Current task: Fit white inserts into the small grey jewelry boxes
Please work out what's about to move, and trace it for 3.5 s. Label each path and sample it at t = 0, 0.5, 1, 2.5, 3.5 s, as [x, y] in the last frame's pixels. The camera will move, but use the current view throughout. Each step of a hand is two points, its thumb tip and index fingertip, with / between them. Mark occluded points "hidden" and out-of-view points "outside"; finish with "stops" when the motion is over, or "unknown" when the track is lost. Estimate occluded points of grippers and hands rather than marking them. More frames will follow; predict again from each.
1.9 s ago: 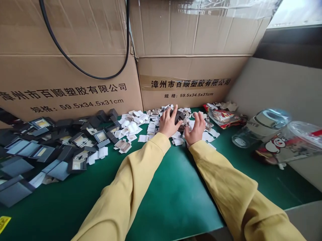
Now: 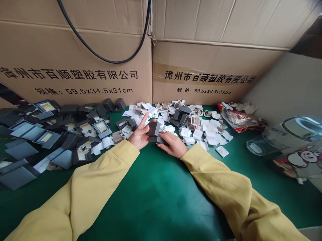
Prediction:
small grey jewelry box: [154, 131] [147, 124] [147, 125] [153, 131] [159, 133]
white box insert: hidden [158, 140] [156, 139] [162, 132] [164, 132]
left hand: [151, 126]/[148, 114] [148, 122]/[150, 120] [142, 120]/[153, 122] [149, 125]/[158, 123] [155, 127]/[160, 130]
right hand: [159, 146]/[156, 135] [170, 133]/[167, 124] [159, 143]/[161, 142] [167, 133]/[166, 132] [168, 133]/[167, 133]

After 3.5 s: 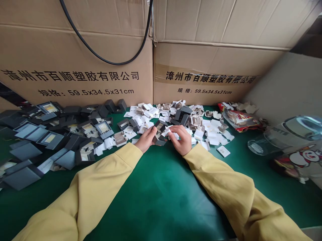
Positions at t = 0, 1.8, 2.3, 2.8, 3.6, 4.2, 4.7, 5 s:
white box insert: [166, 132] [161, 140] [158, 139] [158, 138] [157, 136] stops
left hand: [156, 127]/[161, 129] [162, 135]/[163, 128] [159, 131]/[161, 127] stops
right hand: [170, 133]/[168, 133] [166, 139]/[161, 135] [160, 146]/[158, 138] stops

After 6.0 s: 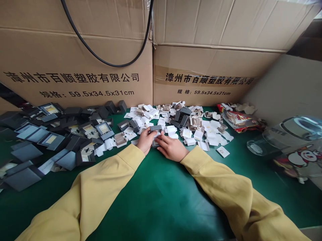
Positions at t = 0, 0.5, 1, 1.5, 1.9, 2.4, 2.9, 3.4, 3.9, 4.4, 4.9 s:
small grey jewelry box: [156, 135] [156, 136] [156, 136] [157, 133] [151, 130] [154, 130] [154, 131] [152, 130] [148, 129] [159, 134] [161, 136]
white box insert: [156, 137] [156, 137] [156, 138] [156, 135] [152, 131] [154, 131] [154, 132] [152, 132] [148, 132] [157, 135] [158, 136]
left hand: [158, 131]/[159, 129] [158, 132]/[159, 129] [159, 132]/[159, 129] [157, 130]/[160, 126] [147, 125]/[155, 122] [149, 123]/[159, 122] [148, 123]/[157, 122] [146, 123]/[154, 122] [143, 123]/[151, 122] [153, 126]/[159, 125] [155, 127]/[159, 127]
right hand: [159, 149]/[155, 140] [159, 149]/[155, 140] [159, 148]/[155, 140] [160, 145]/[157, 139] [164, 137]/[161, 124] [163, 133]/[161, 129] [168, 131]/[164, 122] [168, 128]/[166, 128] [165, 130]/[164, 132] [169, 131]/[164, 128] [166, 133]/[162, 132]

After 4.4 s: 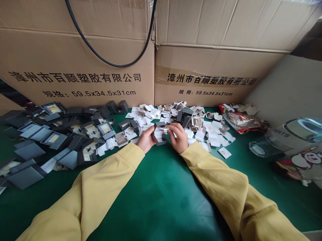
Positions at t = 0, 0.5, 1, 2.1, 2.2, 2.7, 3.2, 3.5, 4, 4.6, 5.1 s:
small grey jewelry box: [160, 134] [162, 136] [163, 136] [161, 133] [160, 134] [148, 128] stops
white box insert: [166, 131] [164, 131] [164, 132] [160, 130] [159, 132] [147, 125] stops
left hand: [155, 126]/[161, 125] [156, 127]/[161, 127] [158, 128]/[162, 130] [156, 127]/[162, 126] [157, 127]/[162, 127] [146, 122]/[152, 125] [145, 122]/[152, 125] stops
right hand: [170, 131]/[166, 128] [167, 133]/[164, 132] [167, 132]/[163, 132] [168, 135]/[159, 125] [167, 135]/[158, 127] [164, 137]/[165, 141] [162, 142]/[163, 144] [166, 141]/[160, 142] [162, 139]/[158, 135] [166, 132]/[163, 125] [165, 132]/[166, 134]

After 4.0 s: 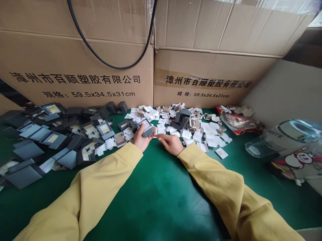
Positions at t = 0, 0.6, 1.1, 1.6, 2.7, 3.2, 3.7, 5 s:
small grey jewelry box: [146, 128] [145, 128] [145, 129] [153, 132] [149, 130] [151, 133] [152, 135] [151, 137]
white box insert: [145, 125] [144, 126] [144, 126] [151, 127] [146, 127] [149, 127] [154, 131] [153, 132]
white box insert: hidden hidden hidden hidden hidden [169, 130] [165, 133] [163, 135]
left hand: [143, 123]/[150, 126] [142, 124]/[150, 124] [142, 124]/[151, 125] [150, 125]/[154, 124] [154, 128]/[150, 123] [152, 126]/[157, 129] stops
right hand: [161, 139]/[156, 136] [164, 133]/[161, 126] [163, 133]/[165, 134] [169, 129]/[166, 127] [173, 135]/[172, 131] [174, 133]/[172, 132] [171, 138]/[168, 135] [167, 140]/[166, 130]

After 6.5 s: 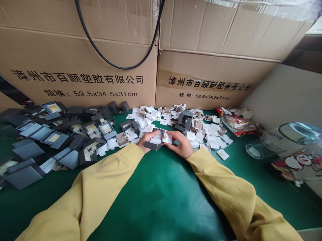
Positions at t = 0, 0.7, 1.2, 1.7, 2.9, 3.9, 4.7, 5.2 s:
small grey jewelry box: [154, 140] [156, 138] [156, 136] [162, 135] stops
white box insert: [155, 141] [156, 140] [155, 138] [162, 139] hidden hidden hidden hidden
white box insert: [167, 138] [172, 131] [173, 132] [173, 131] [167, 137] stops
left hand: [158, 131]/[164, 136] [157, 129]/[164, 130] [150, 123]/[161, 126] [159, 131]/[160, 128] [166, 140]/[162, 130] stops
right hand: [168, 144]/[166, 132] [172, 135]/[172, 126] [175, 132]/[174, 127] [174, 134]/[174, 126] [168, 144]/[166, 132] [169, 146]/[165, 143] [168, 144]/[166, 144] [168, 143]/[167, 143]

